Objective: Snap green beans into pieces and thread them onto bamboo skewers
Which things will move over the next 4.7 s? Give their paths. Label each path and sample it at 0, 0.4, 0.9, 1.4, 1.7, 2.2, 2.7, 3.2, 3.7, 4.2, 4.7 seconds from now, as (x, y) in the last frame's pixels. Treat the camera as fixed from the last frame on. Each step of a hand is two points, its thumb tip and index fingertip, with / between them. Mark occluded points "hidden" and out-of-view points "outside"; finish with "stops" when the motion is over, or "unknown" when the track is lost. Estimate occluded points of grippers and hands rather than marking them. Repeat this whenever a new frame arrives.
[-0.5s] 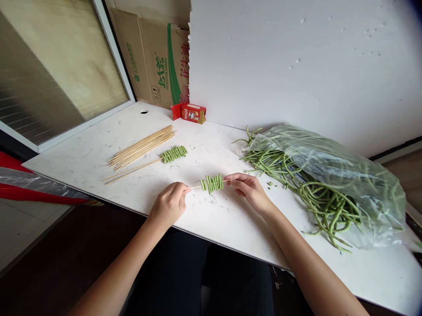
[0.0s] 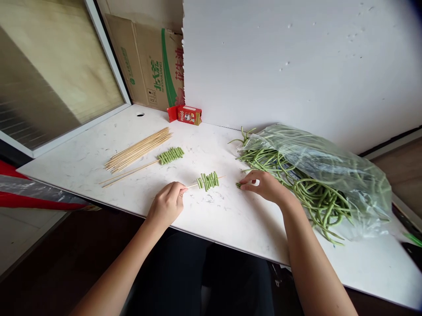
short green bean piece: (239, 184) (243, 180) (230, 175) (229, 176) (228, 176) (228, 176) (228, 176) (228, 176) (228, 176) (227, 176) (234, 171)
right hand: (241, 186)/(240, 185) (240, 182)/(241, 181) (233, 178)/(230, 176) (231, 179)/(228, 176) (231, 179)/(226, 177) (231, 179)/(226, 176) (231, 179)/(228, 176) (231, 179)/(228, 176) (231, 179)/(229, 177) (230, 179)/(228, 177) (237, 172)/(235, 173)

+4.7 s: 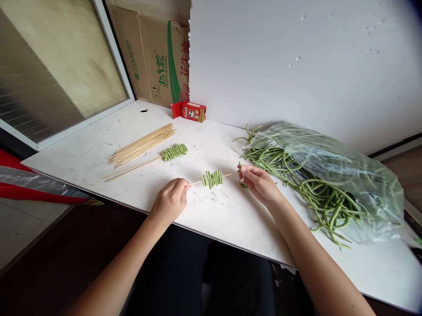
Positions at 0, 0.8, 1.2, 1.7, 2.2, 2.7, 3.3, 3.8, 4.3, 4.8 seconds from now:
short green bean piece: (240, 169) (233, 173) (231, 173) (230, 174) (230, 175) (230, 175) (229, 176) (223, 181) stops
right hand: (243, 170)/(241, 171) (236, 175)/(233, 175) (234, 175)/(232, 175) (231, 176)/(229, 178) (231, 176)/(229, 178) (230, 178)/(229, 179) (230, 177)/(229, 179) (225, 182)/(223, 182) (240, 170)/(233, 177) (246, 187)/(244, 186)

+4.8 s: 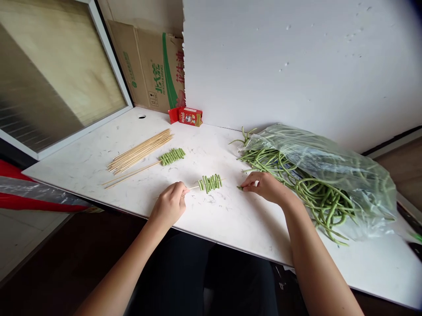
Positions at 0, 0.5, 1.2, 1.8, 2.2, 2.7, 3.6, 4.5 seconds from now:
short green bean piece: (241, 187) (243, 172) (230, 176) stops
right hand: (243, 188)/(241, 187) (246, 173)/(246, 173) (231, 179)/(227, 178) stops

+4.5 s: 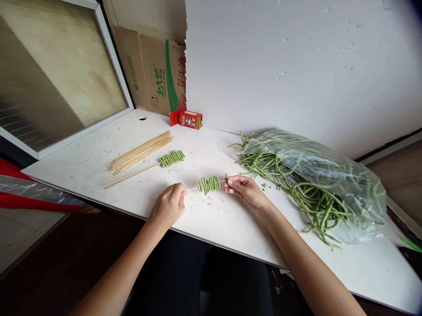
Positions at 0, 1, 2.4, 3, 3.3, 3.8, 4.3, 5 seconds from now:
short green bean piece: (227, 178) (225, 182) (222, 187) (222, 187) (220, 183) (220, 182) hidden hidden
short green bean piece: hidden hidden hidden hidden (241, 191) (232, 180) (227, 180) (226, 181)
right hand: (230, 182)/(226, 182) (225, 185)/(222, 185) (223, 186)/(222, 190) (228, 183)/(224, 188) (240, 190)/(241, 187) (232, 183)/(232, 185) (230, 181)/(227, 183) (229, 181)/(226, 185)

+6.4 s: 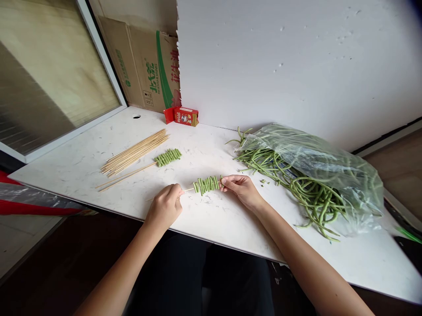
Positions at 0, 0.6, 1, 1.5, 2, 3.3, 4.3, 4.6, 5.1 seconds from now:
long green bean: hidden hidden hidden hidden hidden hidden (288, 178) (280, 179) (290, 157)
left hand: (172, 195)/(181, 197) (172, 196)/(181, 198) (172, 196)/(181, 199) (176, 193)/(182, 197) (174, 194)/(183, 198) (184, 192)/(185, 192) (181, 189)/(182, 190) stops
right hand: (223, 181)/(221, 185) (222, 181)/(221, 185) (222, 182)/(221, 185) (224, 180)/(221, 185) (221, 182)/(223, 189) (246, 163)/(237, 169) (287, 183)/(281, 176) (279, 180)/(276, 182) (292, 159)/(286, 160)

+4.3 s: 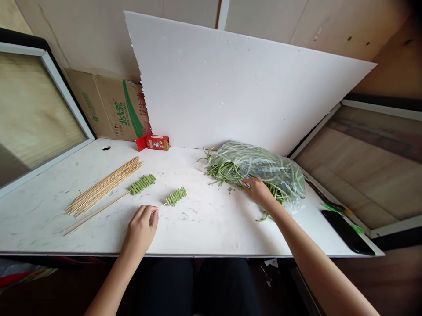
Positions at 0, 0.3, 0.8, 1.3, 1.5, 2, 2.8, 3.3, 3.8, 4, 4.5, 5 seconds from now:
bamboo skewer with bean pieces: (167, 203) (167, 203) (167, 203) (168, 203) (168, 204) (162, 202) (154, 200) (145, 197) (128, 189) stops
long green bean: (246, 183) (242, 184) (243, 166) (259, 151) (270, 142) (262, 116) (224, 171) (220, 181) (222, 185) stops
left hand: (157, 211)/(158, 212) (157, 212)/(159, 212) (157, 211)/(158, 212) (157, 211)/(159, 212) (157, 212)/(158, 213) (152, 210)/(153, 213) (144, 208)/(146, 210) (136, 206)/(138, 208) (118, 195)/(120, 197) (120, 194)/(121, 196) stops
right hand: (246, 187)/(241, 182) (241, 185)/(240, 187) (244, 167)/(242, 169) (261, 152)/(255, 153) (273, 142)/(269, 143) (270, 120)/(269, 126) (230, 174)/(229, 176) (226, 184)/(224, 185) (228, 189)/(227, 190) stops

